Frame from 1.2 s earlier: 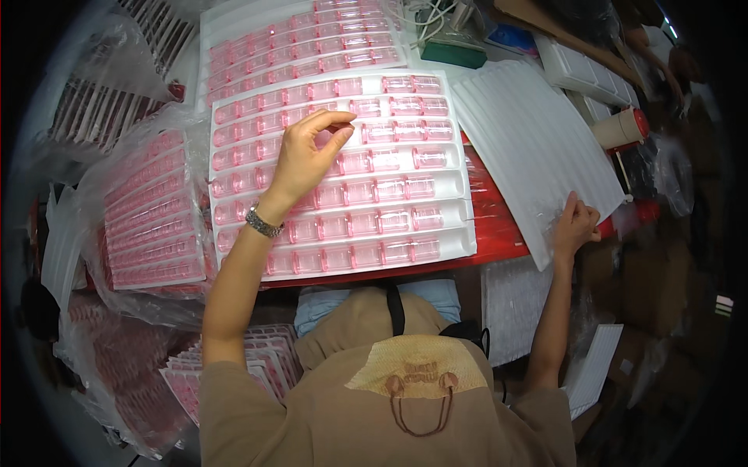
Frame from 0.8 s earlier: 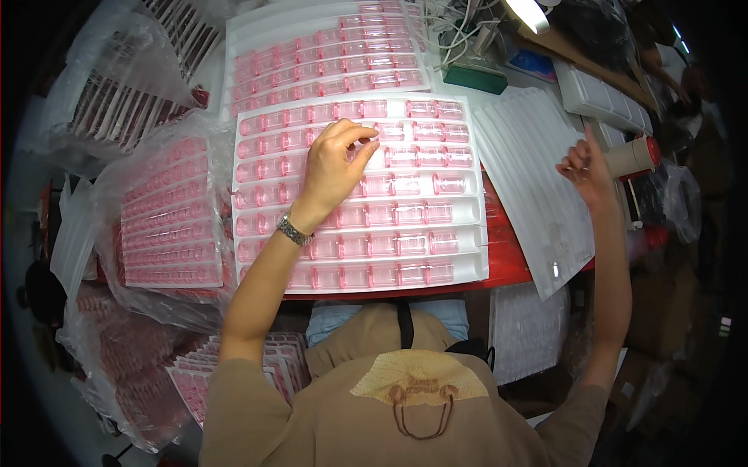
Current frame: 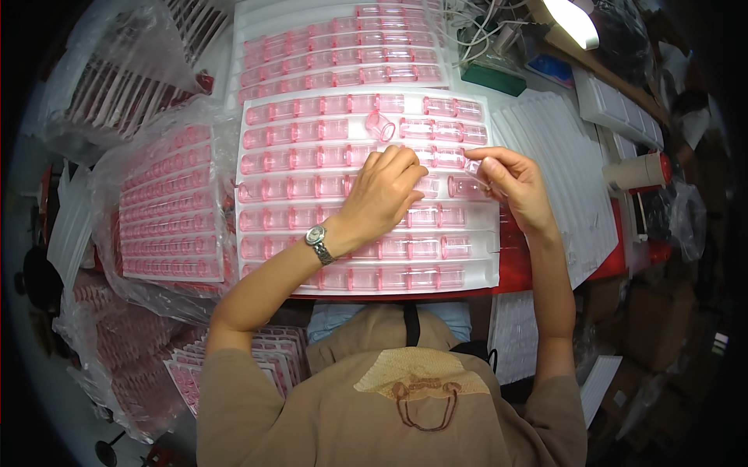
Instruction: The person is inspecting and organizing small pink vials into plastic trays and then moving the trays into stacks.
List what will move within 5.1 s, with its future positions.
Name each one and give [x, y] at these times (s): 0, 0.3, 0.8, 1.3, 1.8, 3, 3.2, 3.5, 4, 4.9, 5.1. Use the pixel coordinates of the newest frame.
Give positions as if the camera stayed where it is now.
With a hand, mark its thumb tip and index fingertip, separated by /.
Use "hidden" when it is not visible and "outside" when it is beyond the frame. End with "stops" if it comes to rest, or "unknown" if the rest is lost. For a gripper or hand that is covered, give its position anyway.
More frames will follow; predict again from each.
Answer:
translucent pink vial: [379, 126] [379, 126] [379, 126] [379, 126] [379, 126] [379, 126] [379, 126] [379, 126] [379, 126] [416, 194] [412, 193]
translucent pink vial: [424, 187] [423, 185] [450, 185] stops
translucent pink vial: hidden hidden [397, 182] [420, 201] [418, 184] stops
translucent pink vial: hidden hidden hidden [365, 185] [368, 186] [377, 187] [384, 184] stops
left hand: [419, 197]/[424, 174] [426, 204]/[433, 182] [394, 194]/[397, 172] [444, 218]/[438, 197] [382, 198]/[385, 168] [368, 193]/[369, 170] [362, 163]/[359, 143] [372, 169]/[367, 147] [360, 153]/[361, 142] [410, 201]/[423, 188] [397, 190]/[414, 178]
right hand: [483, 161]/[476, 156] [450, 170]/[456, 161] [487, 155]/[476, 139] [434, 203]/[439, 164] [590, 208]/[594, 202] [555, 222]/[559, 207] [560, 230]/[560, 227] [483, 163]/[489, 169] [539, 233]/[555, 203] [432, 204]/[437, 187] [450, 211]/[449, 189]

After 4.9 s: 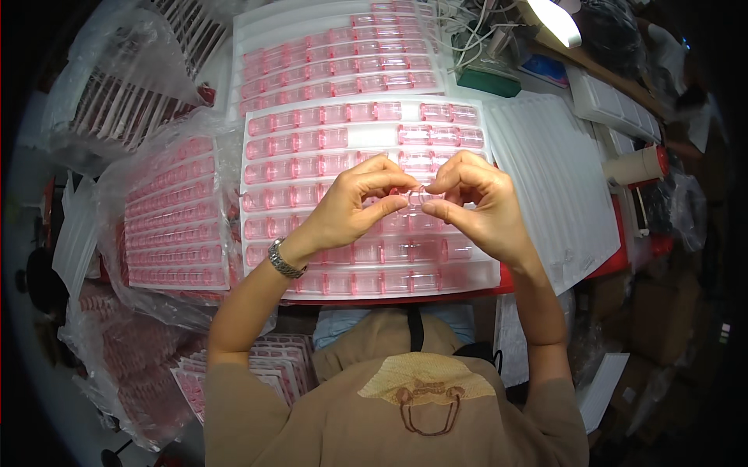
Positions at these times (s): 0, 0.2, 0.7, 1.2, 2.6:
translucent pink vial: [413, 198] [409, 197] [383, 138] [379, 137] hidden
translucent pink vial: [389, 111] [389, 111] [389, 111] [394, 110] [423, 146]
left hand: [407, 206]/[420, 192] [394, 196]/[410, 183] [375, 135]/[371, 130] [390, 116]/[390, 98] [440, 163]/[436, 134]
right hand: [429, 207]/[432, 191] [446, 213]/[445, 192] [573, 241]/[586, 232] [577, 172]/[573, 169] [451, 159]/[454, 140]

